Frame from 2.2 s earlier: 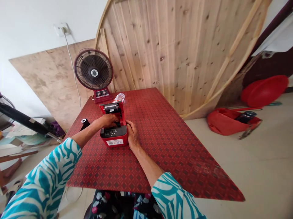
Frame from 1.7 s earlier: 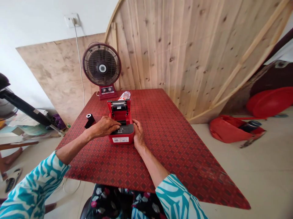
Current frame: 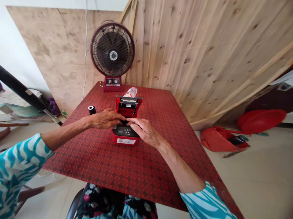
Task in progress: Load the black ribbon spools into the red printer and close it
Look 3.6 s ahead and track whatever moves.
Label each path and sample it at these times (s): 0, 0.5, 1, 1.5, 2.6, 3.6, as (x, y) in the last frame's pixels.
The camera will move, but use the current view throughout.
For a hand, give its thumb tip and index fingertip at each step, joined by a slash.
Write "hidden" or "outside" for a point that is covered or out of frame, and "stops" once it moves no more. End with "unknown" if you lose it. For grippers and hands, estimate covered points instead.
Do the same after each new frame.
left hand: (120, 123)/(126, 124) (129, 126)/(126, 130) (129, 127)/(130, 129) (125, 124)/(127, 127) (128, 125)/(129, 127) (124, 142)/(130, 140)
right hand: (131, 124)/(125, 121) (147, 121)/(142, 118) (143, 127)/(137, 124) (141, 128)/(136, 124) (141, 128)/(135, 124) (141, 98)/(137, 95)

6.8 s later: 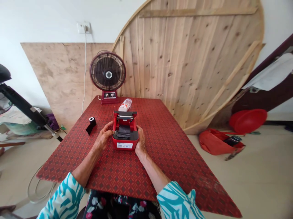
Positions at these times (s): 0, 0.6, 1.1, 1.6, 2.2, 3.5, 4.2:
black ribbon spool with white core: (124, 130) (127, 127) (126, 126) (123, 122) (107, 120) stops
black ribbon spool with white core: (92, 121) (92, 121) (92, 121) (92, 121) (92, 121) (89, 121) (124, 126)
left hand: (115, 132)/(115, 122) (125, 126)/(128, 127) (123, 129)/(126, 127) (119, 125)/(122, 119) (104, 121)/(105, 117) (92, 122)/(90, 120) (121, 127)/(126, 124)

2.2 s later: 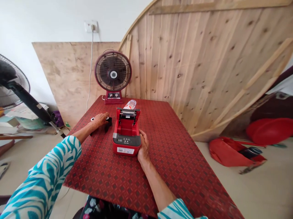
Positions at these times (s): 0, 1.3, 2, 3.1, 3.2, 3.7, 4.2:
black ribbon spool with white core: (93, 120) (91, 122) (125, 128) (125, 133) stops
left hand: (106, 122)/(107, 118) (94, 122)/(92, 120) (122, 130)/(128, 127) (124, 139)/(124, 133) (124, 139)/(124, 134) (125, 141)/(126, 142) (123, 145)/(126, 145)
right hand: (140, 134)/(138, 130) (139, 134)/(137, 130) (139, 133)/(136, 129) (139, 134)/(137, 130) (139, 134)/(137, 130) (139, 135)/(137, 131) (143, 110)/(139, 108)

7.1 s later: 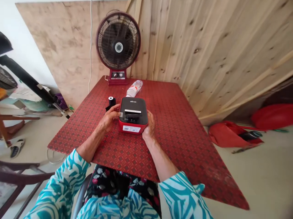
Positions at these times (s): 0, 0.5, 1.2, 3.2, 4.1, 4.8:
black ribbon spool with white core: (112, 101) (112, 101) (112, 101) (112, 101) (107, 94) (134, 109)
black ribbon spool with white core: (133, 112) (133, 112) (134, 112) (101, 107) stops
left hand: (120, 115)/(122, 106) (121, 115)/(122, 106) (133, 109)/(136, 109) (103, 107)/(100, 104) (109, 96)/(107, 93) (133, 112)/(134, 107)

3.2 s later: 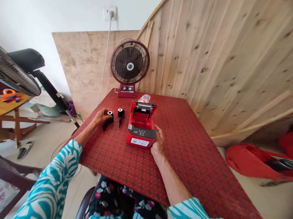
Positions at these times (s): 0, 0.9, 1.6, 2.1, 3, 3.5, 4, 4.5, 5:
black ribbon spool with white core: (120, 113) (118, 105) (142, 121) (139, 124) (144, 126) stops
left hand: (112, 117)/(110, 113) (120, 107)/(118, 104) (142, 124)/(143, 119) (143, 123)/(143, 124) (140, 129)/(139, 130) (138, 138)/(140, 137) (136, 139)/(141, 138) (128, 120)/(128, 114) (133, 122)/(131, 114)

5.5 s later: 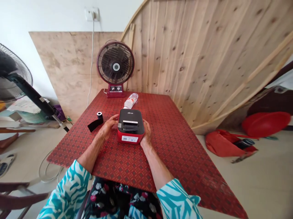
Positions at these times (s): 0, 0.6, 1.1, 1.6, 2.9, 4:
black ribbon spool with white core: (131, 121) (131, 121) (131, 121) (131, 121) (130, 119) (112, 99)
left hand: (119, 121)/(120, 113) (120, 123)/(121, 113) (119, 122)/(121, 113) (119, 123)/(121, 113) (130, 122)/(132, 122) (110, 104)/(110, 97)

